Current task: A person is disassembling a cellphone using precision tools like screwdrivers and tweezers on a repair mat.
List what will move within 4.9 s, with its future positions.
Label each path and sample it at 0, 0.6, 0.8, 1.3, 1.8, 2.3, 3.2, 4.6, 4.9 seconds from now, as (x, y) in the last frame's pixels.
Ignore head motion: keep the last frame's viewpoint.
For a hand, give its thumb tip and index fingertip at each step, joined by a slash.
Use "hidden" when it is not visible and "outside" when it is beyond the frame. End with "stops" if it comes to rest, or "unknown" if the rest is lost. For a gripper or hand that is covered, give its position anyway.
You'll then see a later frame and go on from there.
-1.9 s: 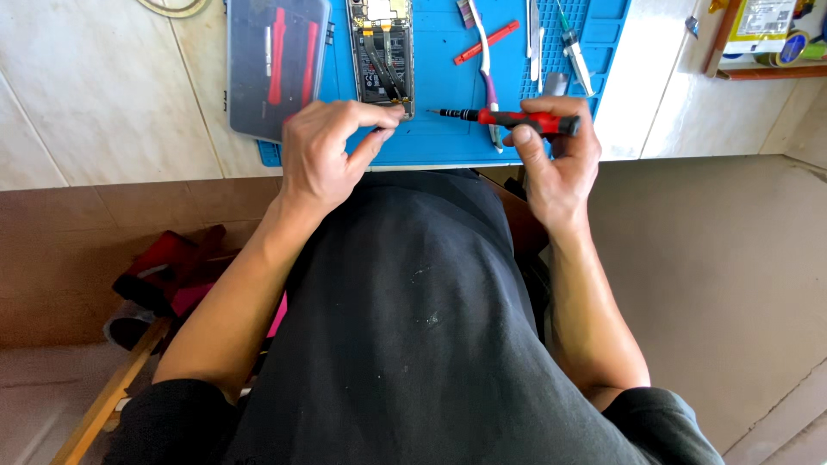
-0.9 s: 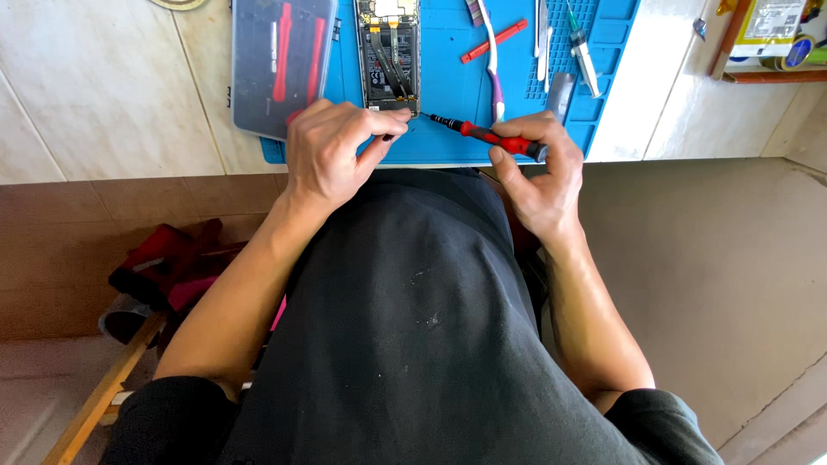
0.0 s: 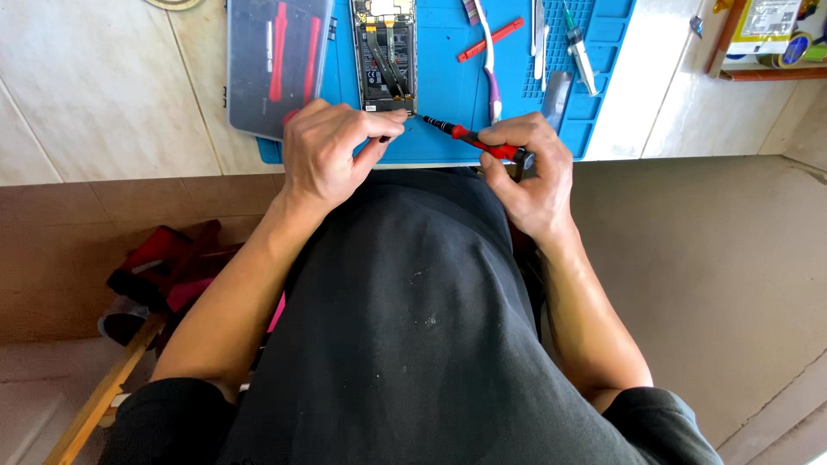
red and black precision screwdriver: (476, 139) (480, 140) (484, 137) (490, 125) (489, 118) (487, 120) (498, 127) (483, 120) (481, 120)
right hand: (482, 152)/(485, 138) (486, 150)/(490, 136) (488, 146)/(492, 131) (501, 134)/(506, 114) (499, 124)/(502, 106) (497, 124)/(501, 106) (545, 118)/(510, 120) (496, 110)/(491, 118) (492, 108)/(489, 118)

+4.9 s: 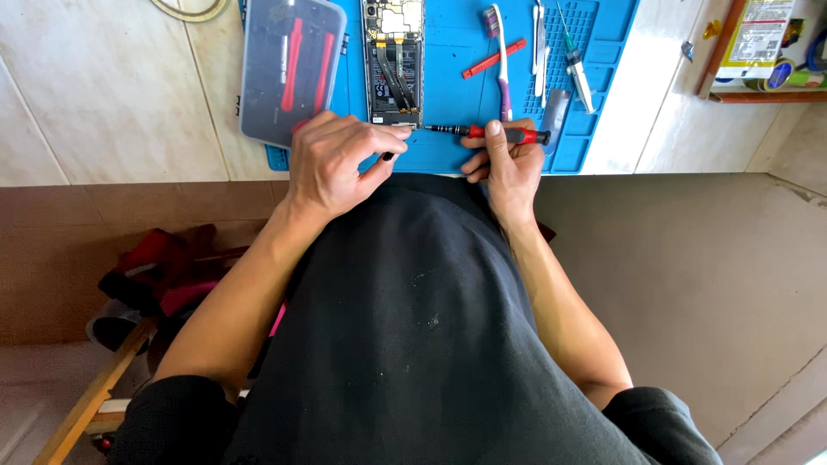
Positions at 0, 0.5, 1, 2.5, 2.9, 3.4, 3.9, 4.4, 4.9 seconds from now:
red and black precision screwdriver: (485, 132) (486, 131) (486, 137) (503, 140) stops
black curved tweezers: (386, 156) (388, 157) (388, 154) (405, 131) stops
right hand: (495, 122)/(492, 130) (496, 121)/(492, 129) (492, 133)/(492, 131) (506, 146)/(518, 134) (501, 148)/(516, 137) (500, 148)/(514, 137) (502, 147)/(516, 136) (504, 144)/(517, 133) (508, 142)/(518, 130)

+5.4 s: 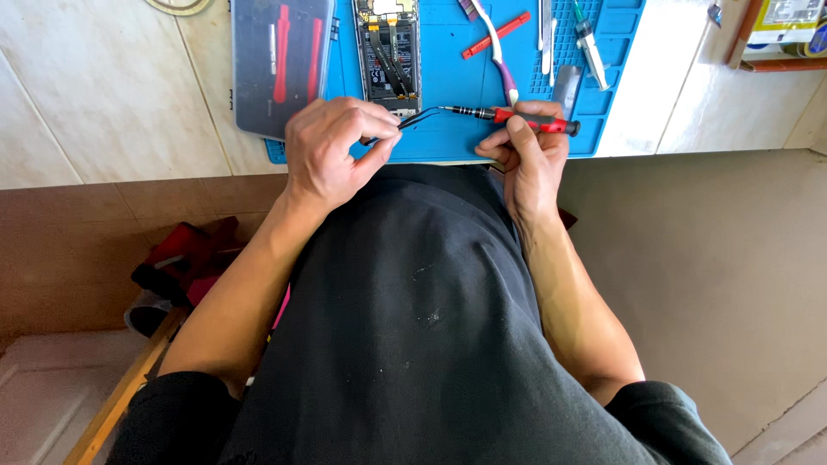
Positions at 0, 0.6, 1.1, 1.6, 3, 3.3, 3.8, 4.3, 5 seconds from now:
red and black precision screwdriver: (509, 118) (509, 118) (509, 117) (510, 116) (512, 116) (508, 117) (496, 127) (485, 125) (483, 125)
black curved tweezers: (399, 125) (398, 124) (398, 124) (399, 127) (382, 133) stops
left hand: (396, 125)/(395, 134) (395, 124)/(392, 134) (396, 125)/(393, 135) (396, 127)/(395, 138) (380, 131)/(365, 148) stops
right hand: (516, 122)/(523, 108) (516, 121)/(524, 108) (516, 120)/(523, 108) (516, 117)/(520, 103) (519, 116)/(521, 103) (512, 119)/(520, 106) (483, 129)/(499, 112) (469, 129)/(482, 113) (465, 128)/(475, 114)

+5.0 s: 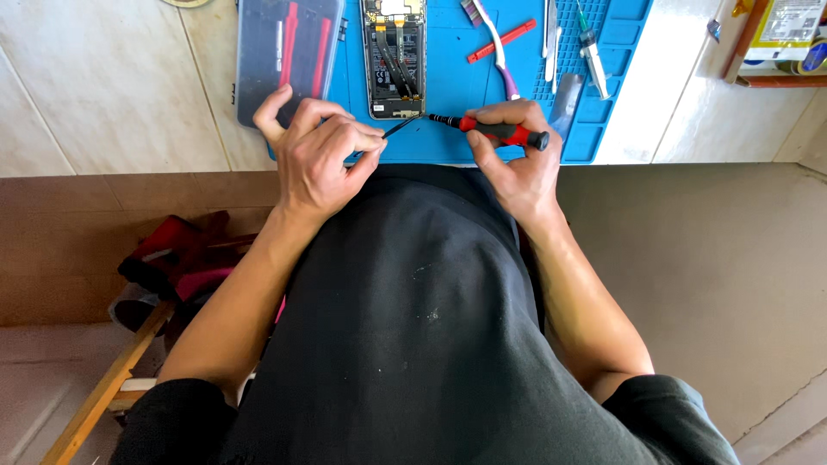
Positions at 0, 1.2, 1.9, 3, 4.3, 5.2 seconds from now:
red and black precision screwdriver: (487, 128) (502, 114) stops
black curved tweezers: (386, 133) (377, 133) (363, 126) (373, 125) (366, 125) (364, 124)
left hand: (380, 128)/(369, 148) (374, 126)/(366, 142) (363, 118)/(359, 129) stops
right hand: (469, 130)/(480, 116) (491, 117)/(501, 104) (487, 114)/(499, 105) (501, 123)/(516, 107) (495, 116)/(507, 103) (497, 115)/(508, 108)

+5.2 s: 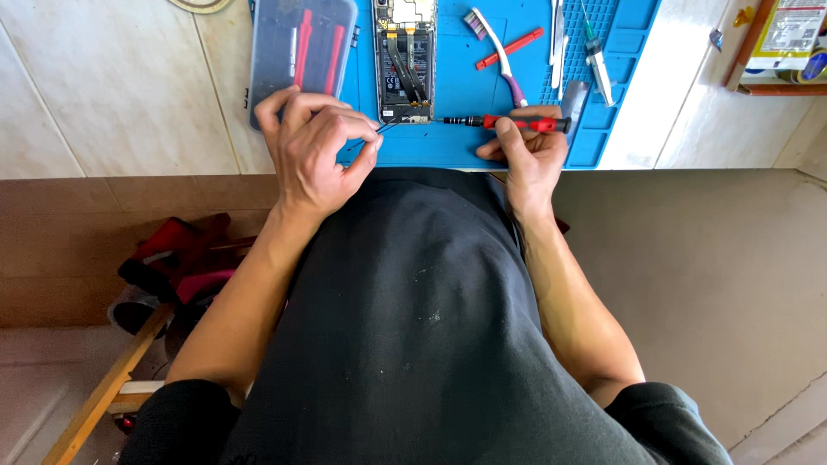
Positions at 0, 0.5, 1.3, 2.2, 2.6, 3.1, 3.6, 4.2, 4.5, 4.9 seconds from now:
red and black precision screwdriver: (501, 123) (498, 125) (500, 129) (521, 125) (522, 128) (526, 126) (553, 124) (553, 143) stops
black curved tweezers: (376, 132) (375, 131) (375, 132) (400, 136) stops
left hand: (378, 125)/(370, 141) (377, 124)/(370, 139) (378, 122)/(369, 139) (416, 136)/(409, 139) (463, 127)/(437, 115) (453, 125)/(443, 102) (463, 119)/(444, 119) (466, 122)/(433, 124) (467, 121)/(432, 127) (456, 115)/(429, 126)
right hand: (502, 122)/(513, 115) (501, 121)/(511, 118) (499, 125)/(512, 121) (536, 127)/(533, 121) (535, 129)/(534, 124) (538, 126)/(537, 120) (568, 123)/(568, 119) (565, 142)/(567, 129) (564, 143)/(567, 128) (551, 145)/(563, 132)

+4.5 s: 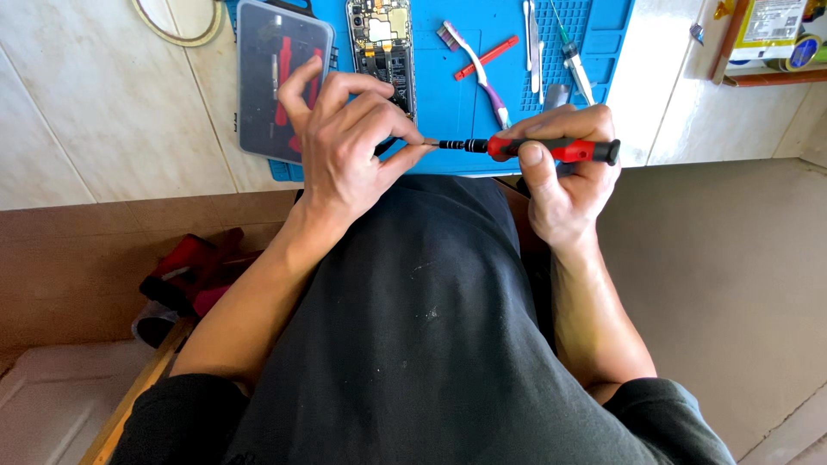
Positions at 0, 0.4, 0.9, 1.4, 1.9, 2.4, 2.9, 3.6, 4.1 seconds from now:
red and black precision screwdriver: (521, 149) (516, 150) (506, 152) (512, 142) (513, 142) (506, 147) (497, 148) (486, 123) (463, 130)
left hand: (445, 130)/(409, 138) (434, 124)/(407, 137) (419, 118)/(408, 137) (432, 139)/(416, 133) (427, 132)/(415, 139) (426, 131)/(412, 131) (381, 162)/(367, 158) (361, 152)/(371, 141) (354, 145)/(371, 135)
right hand: (531, 147)/(537, 133) (518, 150)/(532, 136) (496, 156)/(515, 143) (512, 144)/(521, 128) (517, 144)/(526, 127) (502, 150)/(518, 134) (483, 157)/(502, 133) (499, 123)/(564, 90) (466, 137)/(512, 107)

